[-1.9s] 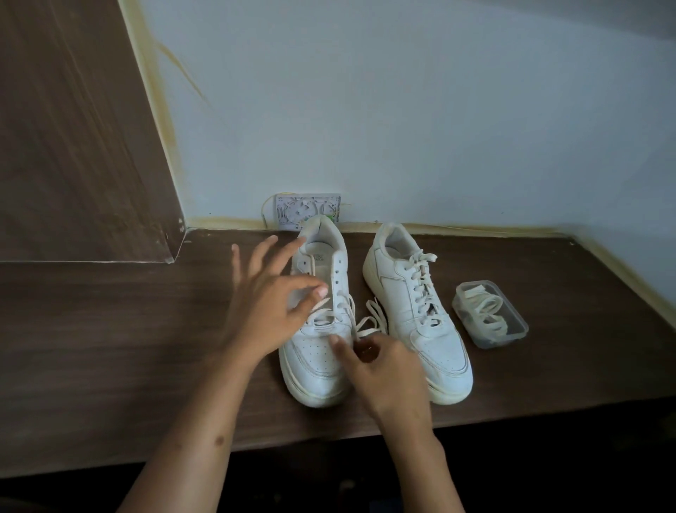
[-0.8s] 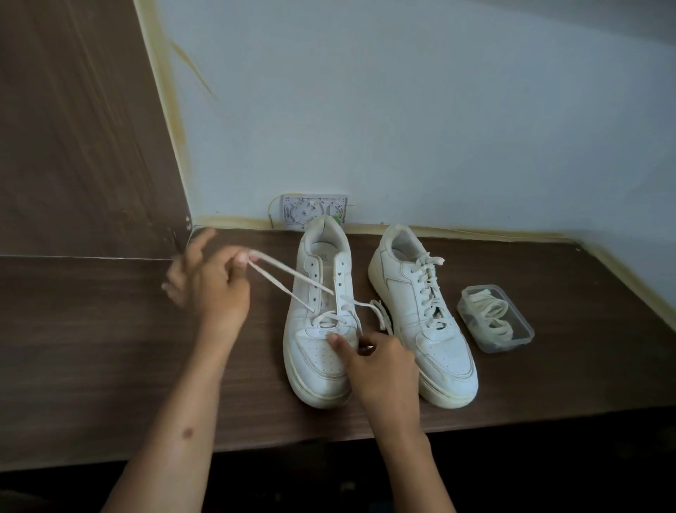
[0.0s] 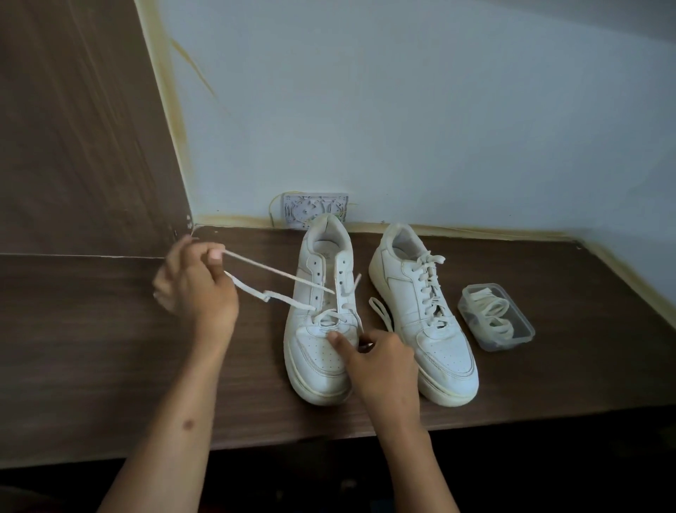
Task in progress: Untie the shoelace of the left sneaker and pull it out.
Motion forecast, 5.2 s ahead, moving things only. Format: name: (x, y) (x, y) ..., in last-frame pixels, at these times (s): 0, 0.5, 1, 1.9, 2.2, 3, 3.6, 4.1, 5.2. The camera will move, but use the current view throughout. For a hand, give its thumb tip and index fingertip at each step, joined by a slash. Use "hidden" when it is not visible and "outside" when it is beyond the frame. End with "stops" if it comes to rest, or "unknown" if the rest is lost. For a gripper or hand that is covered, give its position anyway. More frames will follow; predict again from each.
white shoelace: (285, 293) (339, 308) (311, 312) (316, 305) (328, 308) (322, 302) (289, 299) (307, 285) (262, 292)
left hand: (211, 250)/(214, 245) (326, 292)/(323, 295) (290, 271)/(291, 258) (301, 291)/(303, 299) (344, 301)/(333, 298) (325, 287)/(328, 286) (260, 252)/(253, 240) (275, 253)/(284, 253) (318, 282)/(323, 290)
right hand: (331, 328)/(347, 343) (330, 326)/(347, 343) (329, 327)/(346, 344) (333, 320)/(352, 320) (332, 320)/(348, 323) (330, 318)/(349, 324) (329, 320)/(343, 320) (329, 320)/(344, 331) (331, 317)/(344, 326)

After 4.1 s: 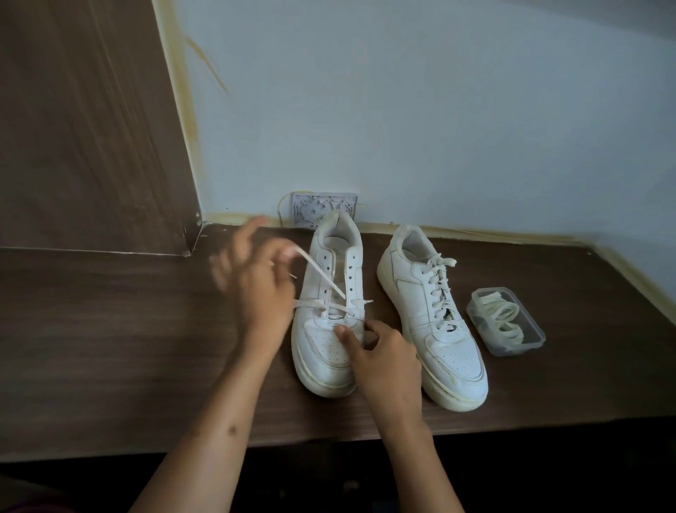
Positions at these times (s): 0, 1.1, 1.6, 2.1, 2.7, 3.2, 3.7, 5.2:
white shoelace: (317, 286) (272, 291) (270, 292) (268, 292) (263, 291) (260, 292) (292, 301) (310, 301)
left hand: (285, 253)/(294, 253) (327, 282)/(332, 291) (320, 285)/(326, 288) (312, 292)/(320, 287) (327, 290)/(328, 296) (327, 291)/(327, 294) (293, 278)/(314, 252) (338, 339)/(334, 284)
right hand: (339, 321)/(353, 332) (340, 318)/(352, 327) (337, 319)/(351, 328) (338, 318)/(353, 322) (340, 302)/(356, 307) (343, 296)/(359, 318) (345, 296)/(354, 272) (339, 299)/(334, 284)

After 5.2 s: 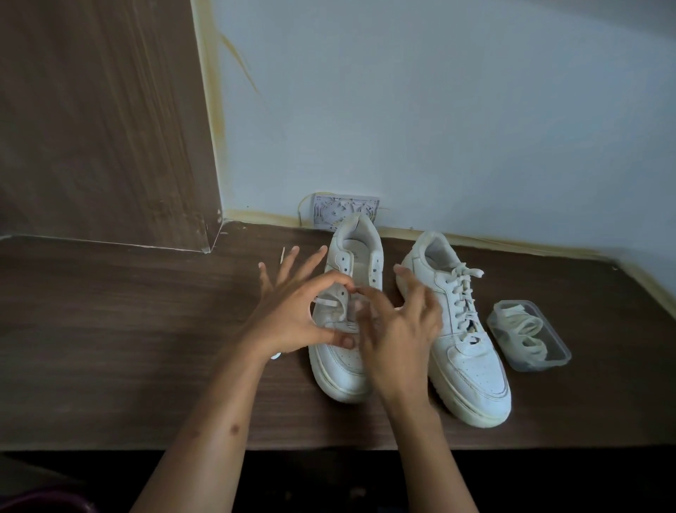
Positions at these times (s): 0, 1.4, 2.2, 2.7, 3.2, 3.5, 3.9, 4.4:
white shoelace: (331, 306) (342, 308) (374, 318) (404, 331) (385, 325) (382, 326) (421, 339) (403, 342)
right hand: (360, 305)/(356, 289) (350, 308)/(348, 298) (368, 317)/(371, 310) (439, 317)/(428, 305) (370, 320)/(377, 316) (384, 322)/(388, 323) (490, 308)/(497, 308) (410, 310)/(409, 308)

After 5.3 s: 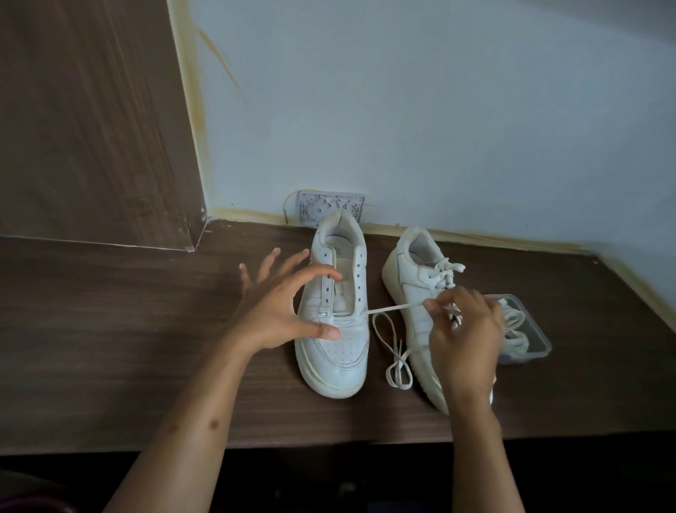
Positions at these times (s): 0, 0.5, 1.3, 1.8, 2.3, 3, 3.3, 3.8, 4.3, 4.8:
white sneaker: (335, 307) (336, 306) (320, 291) stops
white shoelace: (401, 338) (388, 327) (401, 351) (411, 354) (425, 350) (448, 354) (594, 391) hidden hidden outside
left hand: (343, 336)/(340, 274) (354, 342)/(344, 275) (333, 321)/(320, 254) (403, 328)/(397, 323) (389, 344)/(389, 350) (460, 258)/(463, 258) (590, 140)/(585, 145) (658, 81)/(666, 189) (654, 82)/outside (476, 77)/(518, 104)
right hand: (425, 305)/(430, 309) (365, 314)/(372, 286) (444, 304)/(436, 293) (456, 289)/(458, 285) (452, 294)/(456, 290) (465, 282)/(460, 276) (588, 171)/(577, 144) outside outside (616, 228)/(557, 279)

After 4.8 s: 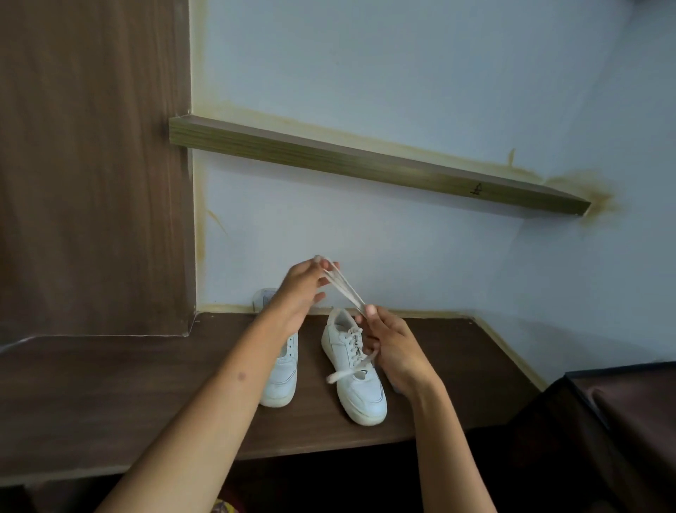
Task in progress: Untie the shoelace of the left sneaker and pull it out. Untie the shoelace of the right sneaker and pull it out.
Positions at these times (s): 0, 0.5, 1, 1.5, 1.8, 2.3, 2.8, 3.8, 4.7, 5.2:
white sneaker: (354, 367) (354, 367) (354, 367) (354, 367) (354, 367) (354, 367) (354, 367) (336, 381) stops
white shoelace: (353, 307) (360, 337) (308, 330) (230, 386) (192, 410) (207, 394) (222, 372) (215, 382) stops
white shoelace: (356, 348) (356, 348) (356, 348) (356, 348) (356, 348) (356, 348) (356, 348) (356, 348) (335, 358) (341, 361)
left hand: (324, 258)/(332, 270) (341, 340)/(342, 345) (317, 315)/(331, 315) (237, 367)/(255, 365) (203, 385)/(221, 386) (213, 379)/(222, 393) (235, 373)/(218, 358) (330, 360)/(333, 342) (328, 339)/(327, 339) (339, 343)/(340, 334)
right hand: (367, 304)/(354, 322) (390, 289)/(373, 308) (311, 318)/(299, 312) (239, 374)/(239, 368) (223, 388)/(207, 388) (291, 392)/(281, 389) (321, 393)/(311, 389) (320, 418)/(352, 388) (331, 353)/(334, 342) (338, 350)/(338, 348)

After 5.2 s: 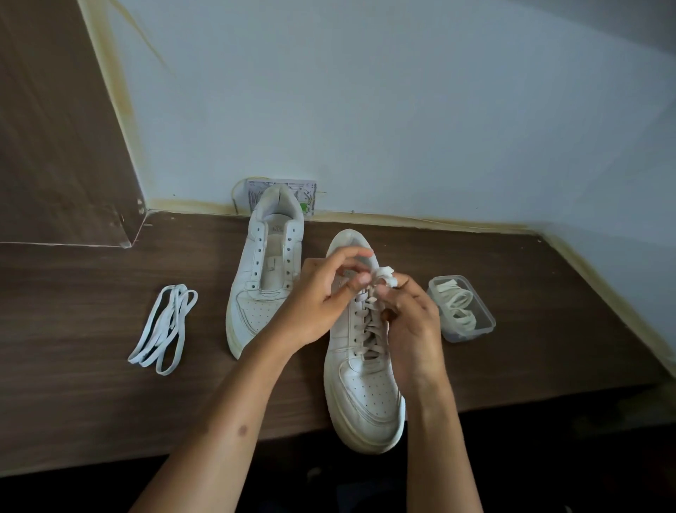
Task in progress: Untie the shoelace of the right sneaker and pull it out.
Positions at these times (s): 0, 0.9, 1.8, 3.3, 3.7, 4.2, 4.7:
white shoelace: (372, 301) (373, 311) (376, 313) (377, 325) (377, 322) (367, 304) (366, 319)
left hand: (373, 276)/(373, 258) (347, 270)/(343, 259) (360, 278)/(355, 291) (367, 282)/(376, 289) (374, 287)/(360, 285) (308, 231)/(313, 231) (360, 277)/(359, 283)
right hand: (374, 291)/(374, 287) (409, 294)/(406, 283) (378, 286)/(375, 292) (367, 341)/(381, 326) (364, 332)/(379, 332) stops

